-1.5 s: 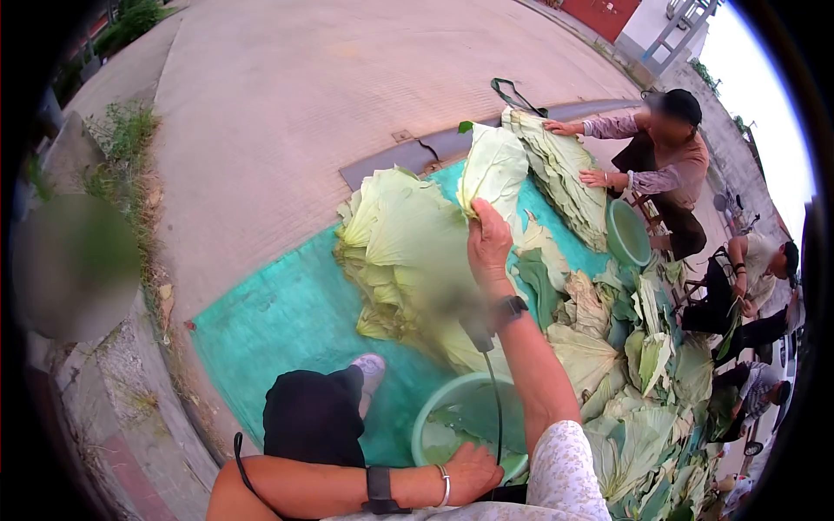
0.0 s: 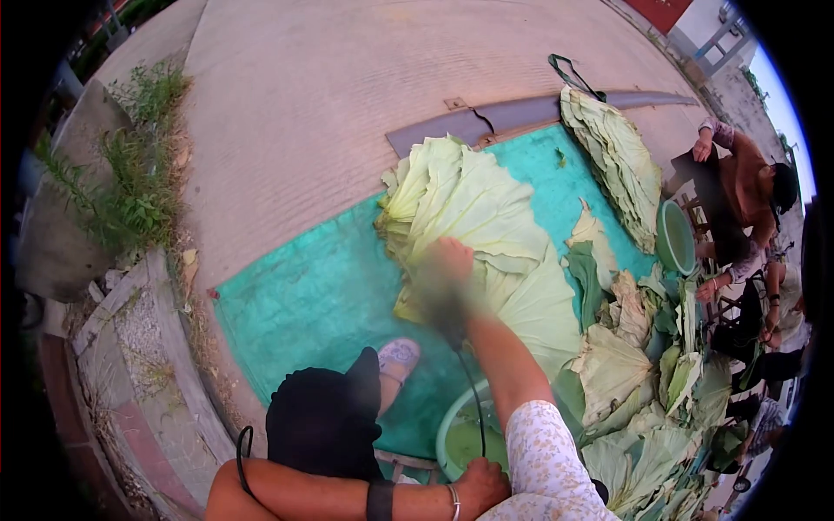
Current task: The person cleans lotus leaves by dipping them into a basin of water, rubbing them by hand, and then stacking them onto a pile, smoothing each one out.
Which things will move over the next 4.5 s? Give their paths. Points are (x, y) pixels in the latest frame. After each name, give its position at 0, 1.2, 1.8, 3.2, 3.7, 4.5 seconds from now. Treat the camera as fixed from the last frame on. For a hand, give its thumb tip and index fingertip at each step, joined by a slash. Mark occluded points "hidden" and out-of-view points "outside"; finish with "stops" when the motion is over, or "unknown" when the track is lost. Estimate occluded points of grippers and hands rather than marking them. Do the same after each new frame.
pale green folded lotus leaf: (480, 211) (496, 226) stops
yellowish green lotus leaf: hidden (572, 410) (547, 421) (514, 411) (513, 444) (532, 462)
left hand: (474, 510)/(485, 498) (533, 463)/(539, 446) (545, 458)/(558, 437) (484, 453)/(491, 439) (516, 420)/(518, 404) (521, 437)/(537, 411)
right hand: (436, 252)/(434, 244) (569, 431)/(588, 426) (483, 417)/(495, 400) (455, 396)/(466, 392) (480, 421)/(476, 410) (578, 463)/(574, 450)

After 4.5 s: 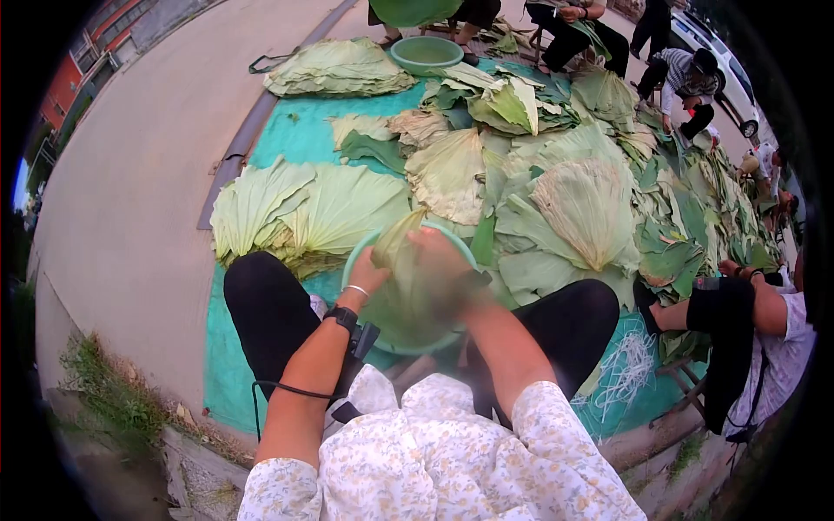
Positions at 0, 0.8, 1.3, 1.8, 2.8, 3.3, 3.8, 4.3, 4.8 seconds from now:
yellowish green lotus leaf: (410, 274) (418, 288) (413, 277) (408, 271) (410, 244) (413, 232) (414, 241) (411, 238) (409, 229)
left hand: (389, 270)/(379, 245) (412, 326)/(407, 289) (404, 330)/(402, 298) (388, 268)/(381, 253) (389, 232)/(383, 201) (392, 227)/(385, 195) (392, 230)/(387, 200) (397, 234)/(398, 204) (396, 233)/(390, 228)
right hand: (416, 231)/(411, 229) (439, 275)/(443, 278) (428, 283)/(431, 283) (406, 237)/(410, 233) (428, 219)/(425, 223) (420, 223)/(418, 209) (414, 226)/(417, 225) (413, 232)/(411, 229) (417, 223)/(413, 219)

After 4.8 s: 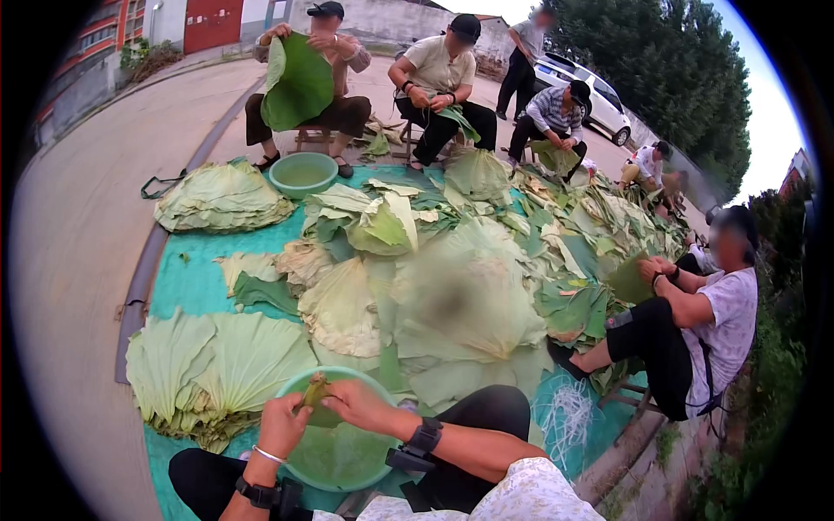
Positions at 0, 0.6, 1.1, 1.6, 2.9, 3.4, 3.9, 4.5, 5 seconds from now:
yellowish green lotus leaf: (321, 404) (338, 406) (323, 403) (318, 392) (225, 348) stops
left hand: (310, 408)/(303, 403) (319, 411)/(316, 403) (315, 414)/(309, 409) (305, 403)/(303, 400) (315, 467)/(314, 463) (319, 469)/(318, 461) (331, 472)/(324, 455) (347, 445)/(339, 430) (352, 448)/(344, 431)
right hand: (327, 398)/(322, 392) (332, 398)/(330, 393) (322, 400)/(317, 396) (294, 403)/(300, 381) (228, 401)/(210, 390) (223, 408)/(206, 390) (292, 393)/(287, 371) (414, 323)/(416, 313) (510, 338)/(515, 315)

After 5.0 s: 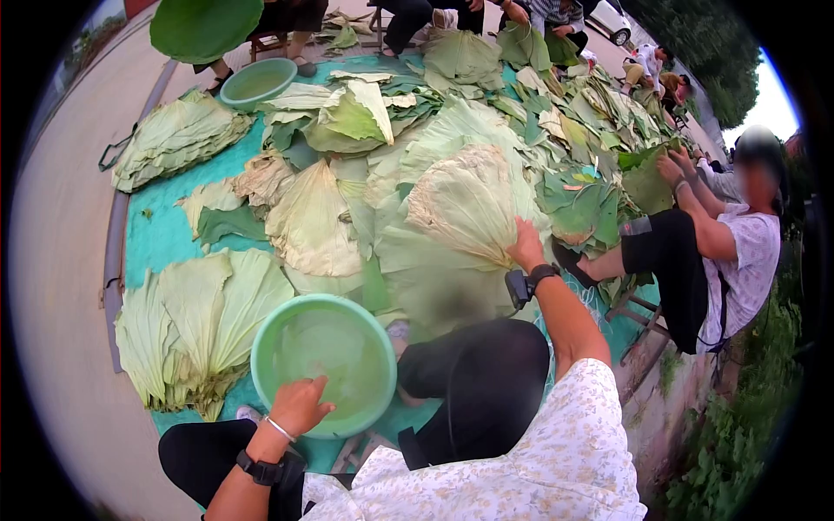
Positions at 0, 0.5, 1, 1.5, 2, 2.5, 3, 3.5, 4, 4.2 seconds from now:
brown-edged lotus leaf: (469, 202) (464, 198) (456, 170) (302, 224) (301, 329) (318, 339) (321, 346) (324, 356) (323, 347) (323, 349)
left hand: (332, 404)/(322, 385) (326, 404)/(314, 386) (317, 410)/(306, 387) (278, 324)/(250, 303) (310, 376)/(291, 354) (328, 378)/(309, 350) (328, 381)/(312, 350) (319, 387)/(314, 380) (302, 375)/(301, 373) (292, 380)/(291, 379)
right hand: (512, 243)/(517, 215) (503, 255)/(498, 225) (497, 228)/(498, 207) (360, 287)/(350, 279) (334, 390)/(333, 387) (348, 390)/(337, 382) (344, 392)/(337, 386) (347, 394)/(338, 396) (346, 369)/(347, 363) (351, 365)/(349, 363)

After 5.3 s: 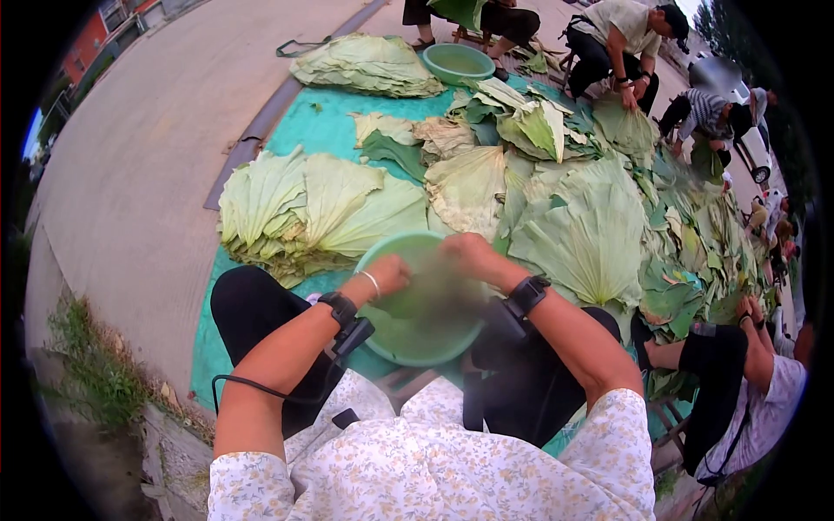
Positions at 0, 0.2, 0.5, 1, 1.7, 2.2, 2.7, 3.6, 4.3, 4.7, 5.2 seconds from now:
brown-edged lotus leaf: (427, 287) (424, 279) (418, 274) (429, 278) (443, 275) (445, 269) (448, 265) (382, 120) (374, 204) (376, 208) (378, 212)
left hand: (403, 280)/(406, 276) (397, 277)/(399, 273) (410, 263)/(413, 260) (411, 274)/(413, 248) (418, 300)/(413, 281) (420, 302)/(418, 282) (424, 312)/(425, 294) (416, 312)/(417, 309) (402, 329)/(404, 327) (400, 337)/(404, 333) (411, 344)/(410, 332)
right hand: (449, 263)/(444, 256) (447, 264)/(443, 253) (440, 257)/(435, 250) (446, 253)/(448, 254) (452, 248)/(453, 251) (452, 240)/(451, 243) (455, 231)/(454, 235) (381, 97)/(398, 105) (332, 236)/(337, 235) (331, 249)/(333, 230) (335, 246)/(338, 227)

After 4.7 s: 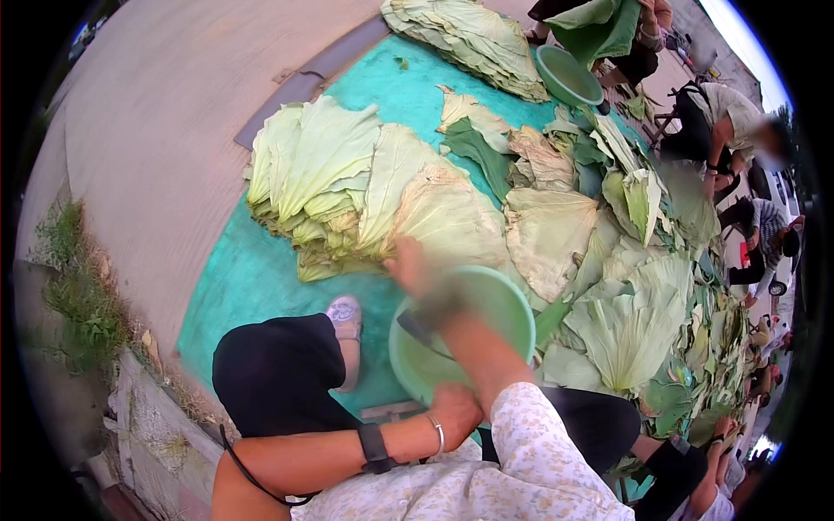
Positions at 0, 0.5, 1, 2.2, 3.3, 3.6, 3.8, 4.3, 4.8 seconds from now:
light green veined lotus leaf: (623, 336) (623, 336) (623, 336) (653, 306) (463, 329) (458, 328) (459, 330) (452, 338) (449, 346)
left hand: (459, 418)/(462, 412) (465, 425)/(467, 410) (474, 425)/(480, 405) (481, 405)/(486, 385) (457, 338)/(462, 308) (479, 348)/(489, 318) (481, 347)/(490, 319) (459, 340)/(469, 324) (463, 325)/(461, 320)
right hand: (388, 261)/(396, 239) (394, 259)/(402, 235) (511, 271)/(515, 254) (658, 319)/(660, 316) (460, 363)/(455, 354) (451, 366)/(446, 356) (451, 369)/(447, 360) (443, 381)/(441, 377) (481, 365)/(475, 358)

